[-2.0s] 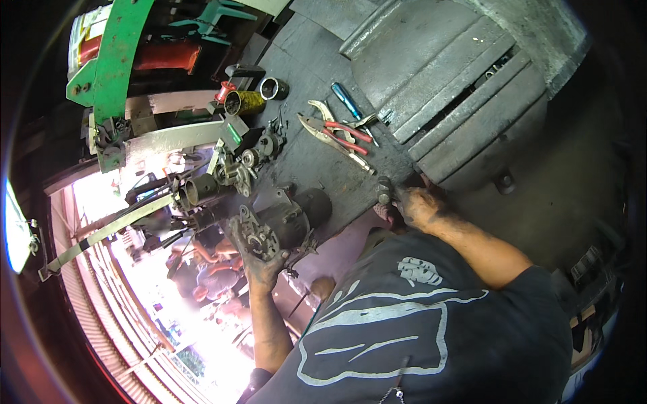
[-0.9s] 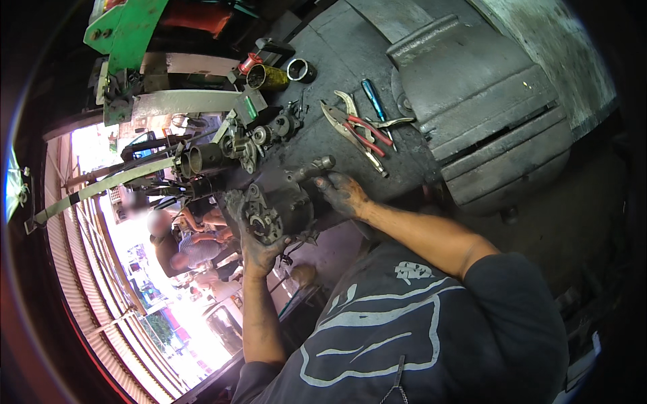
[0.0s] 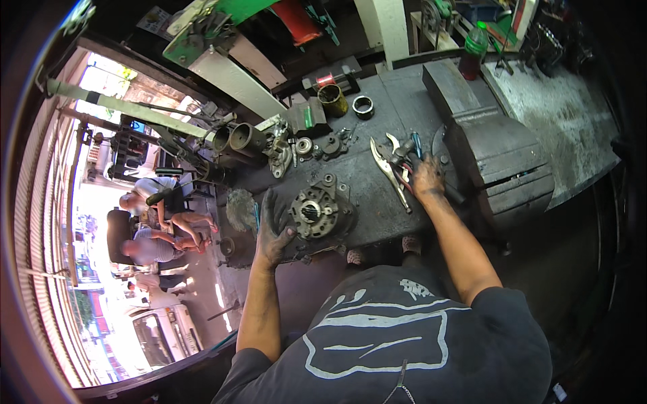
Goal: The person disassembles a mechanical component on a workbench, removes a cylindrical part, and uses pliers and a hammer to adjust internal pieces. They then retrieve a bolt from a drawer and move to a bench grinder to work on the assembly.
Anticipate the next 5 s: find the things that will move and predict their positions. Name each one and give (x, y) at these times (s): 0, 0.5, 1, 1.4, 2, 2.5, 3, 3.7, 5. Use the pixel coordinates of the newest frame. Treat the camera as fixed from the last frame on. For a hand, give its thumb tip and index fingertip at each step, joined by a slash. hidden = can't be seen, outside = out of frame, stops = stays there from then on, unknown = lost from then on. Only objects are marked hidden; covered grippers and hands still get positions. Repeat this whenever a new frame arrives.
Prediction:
alternator with pulley and fan: (317, 210) (317, 210) (308, 218) (264, 194) (319, 198) (309, 222) (300, 228) (317, 217) (307, 209)
left hand: (295, 231)/(272, 194) (299, 230)/(322, 222) (292, 235)/(309, 220) (278, 222)/(234, 191) (310, 218)/(304, 201) (313, 245)/(290, 216) (320, 243)/(291, 192) (320, 241)/(300, 189) (303, 252)/(271, 221)
right hand: (414, 167)/(416, 160) (349, 163)/(359, 167) (314, 164)/(312, 176) (255, 155)/(264, 136) (340, 187)/(355, 162) (347, 221)/(342, 198) (315, 247)/(308, 197) (351, 237)/(352, 203) (367, 142)/(363, 139)

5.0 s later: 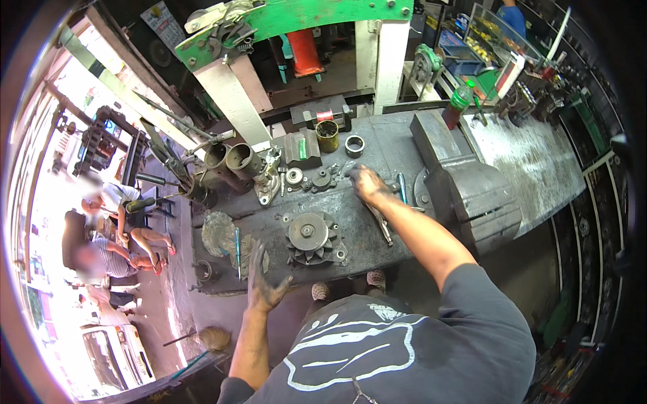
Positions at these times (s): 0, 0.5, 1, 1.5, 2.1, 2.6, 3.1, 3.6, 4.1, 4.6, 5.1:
small bunch of dark bolts: (338, 169) (338, 169) (365, 194) (404, 232) (472, 322) (525, 329) (573, 265) (580, 238) hidden hidden hidden
left hand: (291, 280)/(263, 247) (292, 365)/(272, 358) (284, 351)/(267, 343) (292, 292)/(285, 274) (479, 329)/(487, 316) (534, 326)/(536, 319) (577, 264)/(577, 261) (585, 237)/(583, 235) (586, 192)/(583, 194) (587, 165)/(586, 166) (583, 132)/(582, 132)
right hand: (355, 179)/(350, 176) (347, 168)/(344, 167) (351, 162)/(352, 156) (406, 236)/(400, 227) (470, 331)/(468, 323) (522, 338)/(519, 334) (494, 373)/(491, 374) (546, 319)/(542, 321) (586, 256)/(583, 258) (598, 221)/(596, 222) (606, 164)/(604, 164)

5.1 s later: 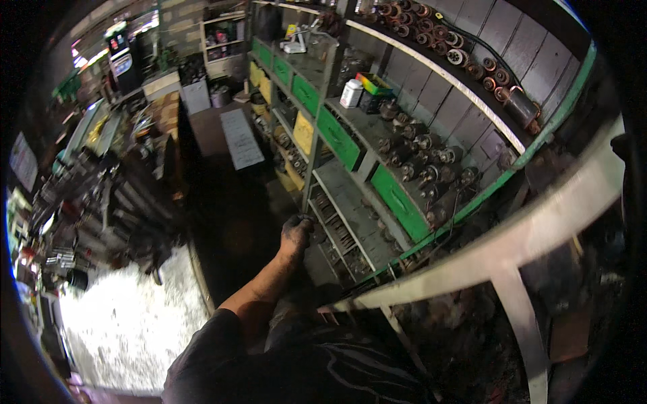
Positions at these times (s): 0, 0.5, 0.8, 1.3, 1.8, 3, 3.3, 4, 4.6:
small bunch of dark bolts: hidden hidden hidden hidden hidden (271, 157) (284, 140) (308, 137) (299, 143)
green drawer of bolts: (339, 139) (339, 139) (341, 143) (339, 143) (315, 149) (309, 127) stops
steel bolt: hidden hidden hidden hidden hidden hidden (337, 135) (316, 140) hidden
left hand: (309, 221)/(312, 220) (334, 137)/(336, 146) (337, 146)/(343, 149) (338, 148)/(330, 161) (307, 164)/(307, 169) (270, 154)/(269, 151) (283, 137)/(285, 133) (310, 135)/(315, 132) (298, 139)/(302, 137)
right hand: (442, 265)/(441, 262) (453, 225)/(455, 225) (456, 220)/(460, 221) (454, 219)/(460, 218) (353, 236)/(358, 234) (334, 147)/(334, 143) (330, 137)/(332, 134) (314, 141)/(320, 140) (357, 137)/(362, 134)

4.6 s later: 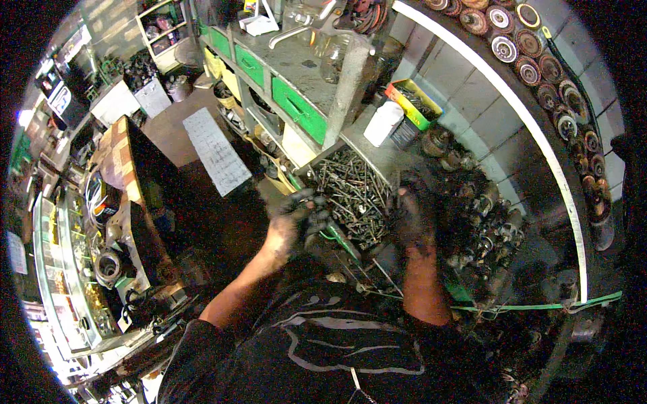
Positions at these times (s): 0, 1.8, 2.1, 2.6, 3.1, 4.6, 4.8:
small bunch of dark bolts: (311, 206) (332, 215) (332, 212) (329, 212) (332, 215) (330, 215) (324, 215)
left hand: (309, 204)/(311, 193) (336, 215)/(339, 202) (334, 213)/(339, 202) (332, 213)/(339, 200) (335, 218)/(340, 199) (334, 218)/(336, 198) (329, 220)/(327, 196)
right hand: (395, 193)/(396, 180) (355, 229)/(357, 224) (344, 231)/(345, 225) (339, 229)/(339, 225) (339, 229)/(339, 223) (338, 231)/(339, 224) (341, 229)/(346, 216)

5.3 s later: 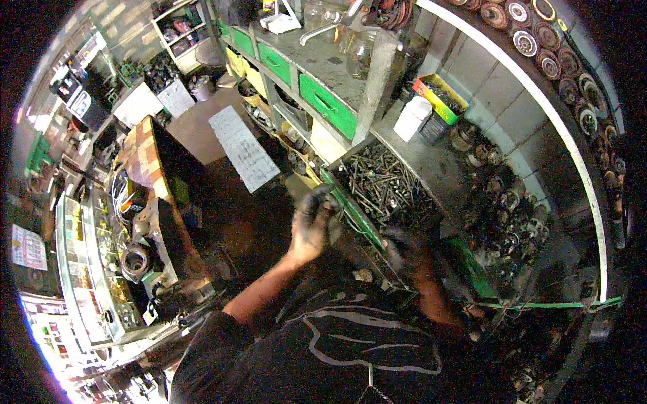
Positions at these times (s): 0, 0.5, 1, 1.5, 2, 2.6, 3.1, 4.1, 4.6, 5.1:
green drawer of bolts: (364, 205) (361, 216) (400, 204) (410, 185) hidden hidden hidden hidden hidden hidden
long steel bolt: (392, 240) (411, 263) hidden hidden hidden hidden hidden hidden hidden hidden
left hand: (325, 207)/(327, 189) (341, 231)/(336, 208) (389, 205)/(384, 194) (316, 230)/(308, 219) (282, 329)/(277, 328) outside (396, 369)/(396, 368) outside outside outside
right hand: (385, 242)/(385, 231) (401, 278)/(401, 273) (418, 255)/(418, 254) (354, 237)/(356, 235) (329, 239)/(331, 236) (271, 285)/(271, 280) (278, 351)/(276, 347) (312, 397)/(313, 390) outside outside

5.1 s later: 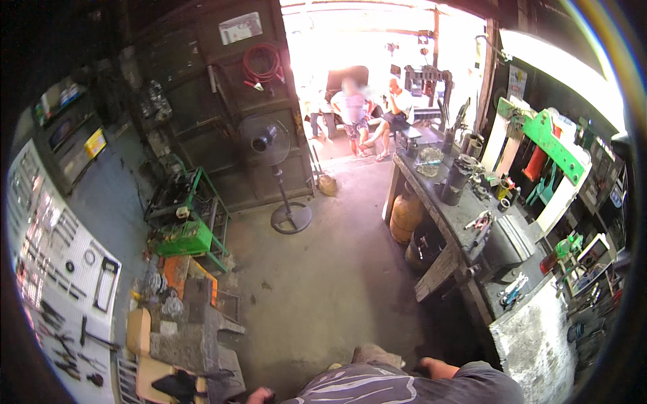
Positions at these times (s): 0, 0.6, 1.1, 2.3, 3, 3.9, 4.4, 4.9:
long steel bolt: hidden hidden hidden hidden hidden hidden (469, 107) (486, 113)
left hand: (275, 390)/(274, 390) (281, 278)/(283, 280) (289, 215)/(289, 217) (378, 131)/(377, 133) (398, 129)/(394, 131) (439, 106)/(437, 107) (469, 105)/(469, 106) (482, 113)/(483, 113)
right hand: (411, 372)/(415, 371) (389, 268)/(393, 273) (365, 182)/(369, 186) (431, 154)/(433, 157) (444, 123)/(445, 126) (453, 111)/(454, 112) (469, 107)/(469, 108) (486, 112)/(487, 114)

